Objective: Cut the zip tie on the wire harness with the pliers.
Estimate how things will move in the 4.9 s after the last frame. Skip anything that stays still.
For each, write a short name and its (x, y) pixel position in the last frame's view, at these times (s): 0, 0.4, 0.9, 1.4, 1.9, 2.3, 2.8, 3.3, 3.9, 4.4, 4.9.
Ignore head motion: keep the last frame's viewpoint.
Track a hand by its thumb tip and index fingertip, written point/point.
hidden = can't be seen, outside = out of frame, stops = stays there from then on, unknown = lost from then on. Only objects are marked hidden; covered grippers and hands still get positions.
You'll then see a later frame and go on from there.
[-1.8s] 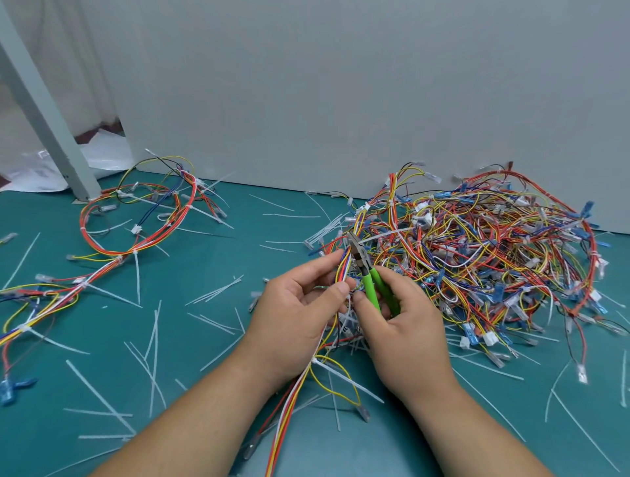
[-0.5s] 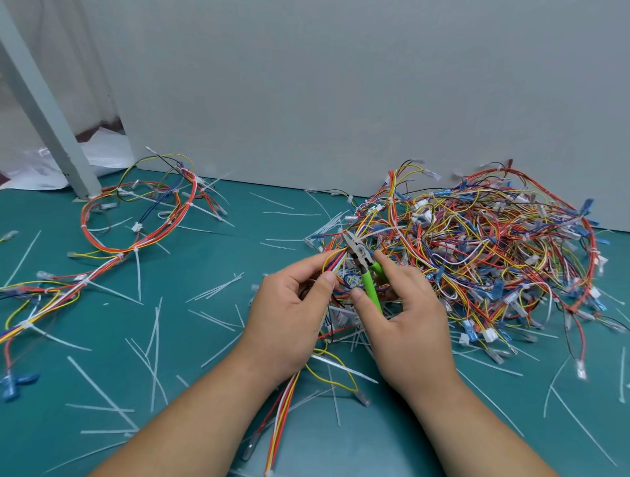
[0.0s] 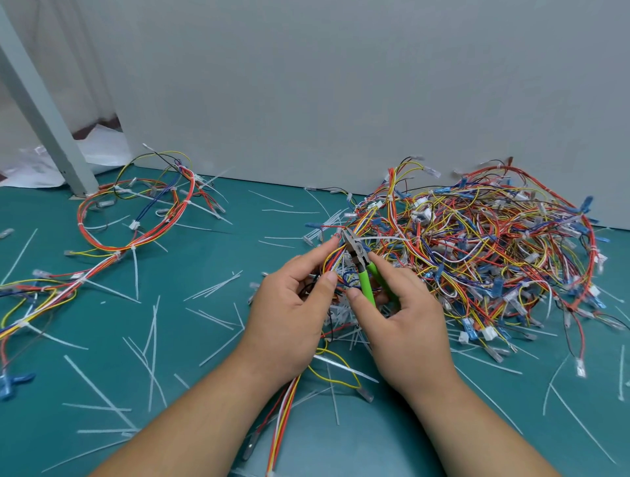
green-handled cutting pliers: (365, 271) (368, 271) (360, 276) (360, 274) (359, 275) (358, 277) (358, 276) (364, 273) (363, 274) (363, 274) (353, 273)
left hand: (332, 274)/(340, 239) (340, 272)/(329, 251) (333, 265)/(348, 276) (338, 273)/(338, 248) (335, 274)/(335, 250) (333, 274)/(333, 249) (336, 274)/(335, 247) (337, 275)/(337, 250) (338, 273)/(339, 251) (338, 274)/(340, 252) (331, 266)/(335, 248)
right hand: (350, 292)/(364, 252) (351, 291)/(360, 263) (346, 297)/(350, 261) (346, 297)/(350, 259) (347, 299)/(360, 252) (344, 299)/(352, 258) (344, 297)/(349, 280) (353, 287)/(355, 261) (352, 285)/(358, 273) (348, 289)/(359, 261) (341, 298)/(361, 252)

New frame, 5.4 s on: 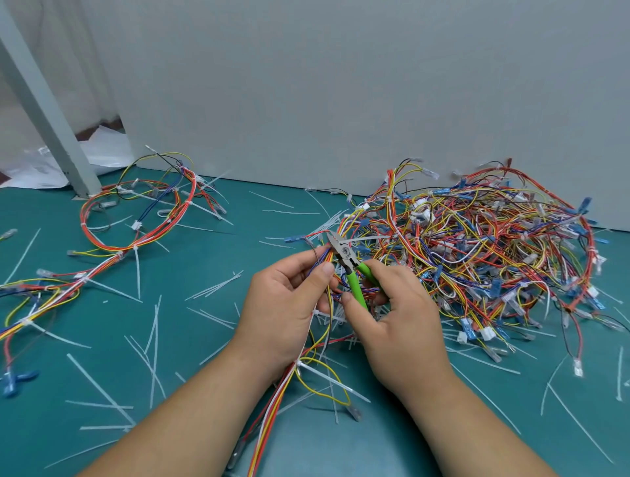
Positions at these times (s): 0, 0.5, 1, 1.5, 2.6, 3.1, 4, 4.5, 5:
multicolored wire harness with zip ties: (312, 327) (310, 328) (312, 328) (312, 328) (313, 330) (313, 330) (317, 326) (323, 320) (325, 322)
left hand: (328, 267)/(334, 249) (325, 266)/(333, 251) (329, 267)/(337, 255) (329, 269)/(335, 253) (329, 269)/(334, 252) (330, 270)/(336, 253) (332, 267)/(338, 246) (334, 256)/(338, 233) (336, 260)/(342, 238)

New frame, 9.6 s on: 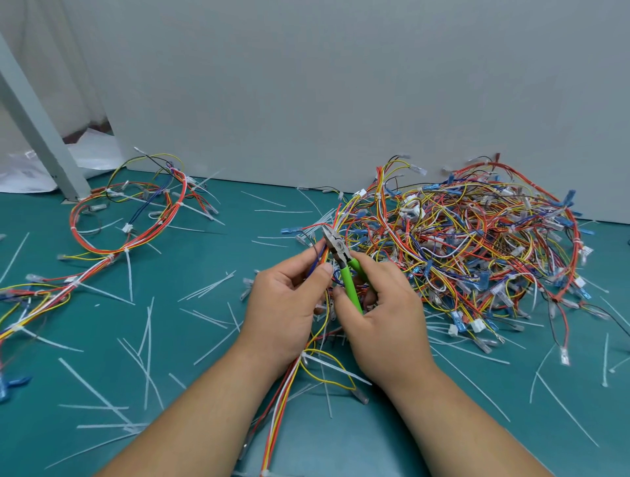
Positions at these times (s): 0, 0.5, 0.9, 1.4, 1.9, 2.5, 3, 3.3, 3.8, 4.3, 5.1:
right hand: (336, 289)/(345, 251) (339, 286)/(346, 254) (336, 289)/(343, 254) (337, 289)/(339, 261) (335, 291)/(340, 259) (336, 290)/(339, 267) (340, 289)/(340, 265) (333, 289)/(346, 252) (336, 281)/(341, 271) (334, 286)/(346, 257) (336, 286)/(340, 268)

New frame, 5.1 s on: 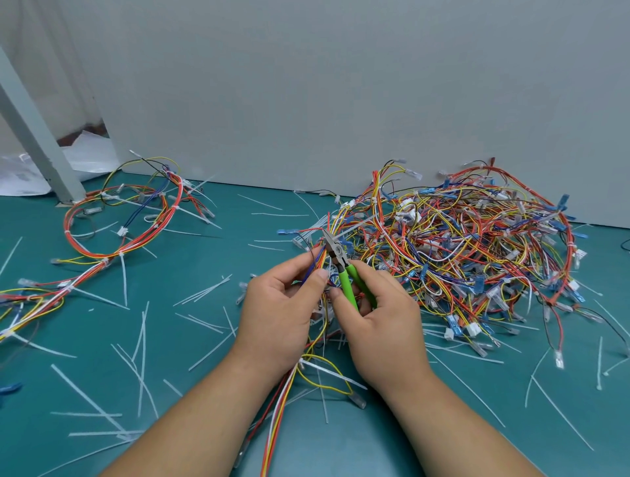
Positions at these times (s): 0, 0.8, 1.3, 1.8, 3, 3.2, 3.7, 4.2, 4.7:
green-handled cutting pliers: (345, 271) (348, 270) (348, 269) (356, 266) stops
left hand: (321, 271)/(323, 247) (327, 272)/(337, 258) (324, 270)/(326, 246) (336, 279)/(331, 249) (333, 280)/(333, 247) (324, 275)/(333, 245) (321, 275)/(330, 245) (328, 270)/(333, 251) (343, 275)/(342, 261)
right hand: (332, 290)/(336, 272) (334, 285)/(338, 279) (336, 286)/(342, 288) (342, 281)/(345, 275) (341, 281)/(348, 282) (342, 286)/(349, 263) (344, 286)/(347, 271) (344, 287)/(347, 279) (342, 285)/(345, 283)

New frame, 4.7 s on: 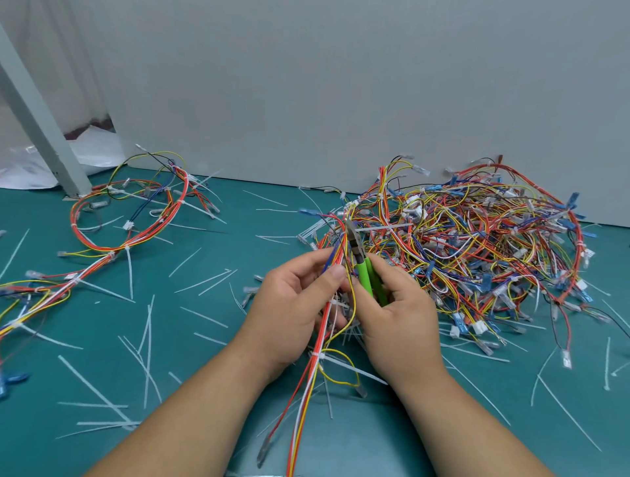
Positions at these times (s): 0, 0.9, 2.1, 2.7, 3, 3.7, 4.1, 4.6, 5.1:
green-handled cutting pliers: (363, 264) (355, 266) (368, 268) (357, 278) (382, 267) (409, 255) (405, 256) (425, 258) (370, 277)
multicolored wire harness with zip ties: (326, 315) (316, 317) (329, 320) (328, 323) (342, 318) (338, 309) (319, 294) (319, 286) (307, 277)
left hand: (349, 270)/(348, 256) (337, 268)/(350, 257) (344, 281)/(346, 250) (346, 284)/(345, 245) (347, 291)/(335, 265) (350, 309)/(360, 299) (336, 272)/(341, 259) (323, 262)/(332, 251) (311, 255)/(312, 239)
right hand: (348, 281)/(350, 279) (339, 285)/(344, 265) (348, 283)/(341, 257) (341, 291)/(334, 252) (366, 272)/(352, 243) (403, 250)/(372, 225) (396, 254)/(380, 226) (414, 261)/(415, 217) (359, 292)/(340, 258)

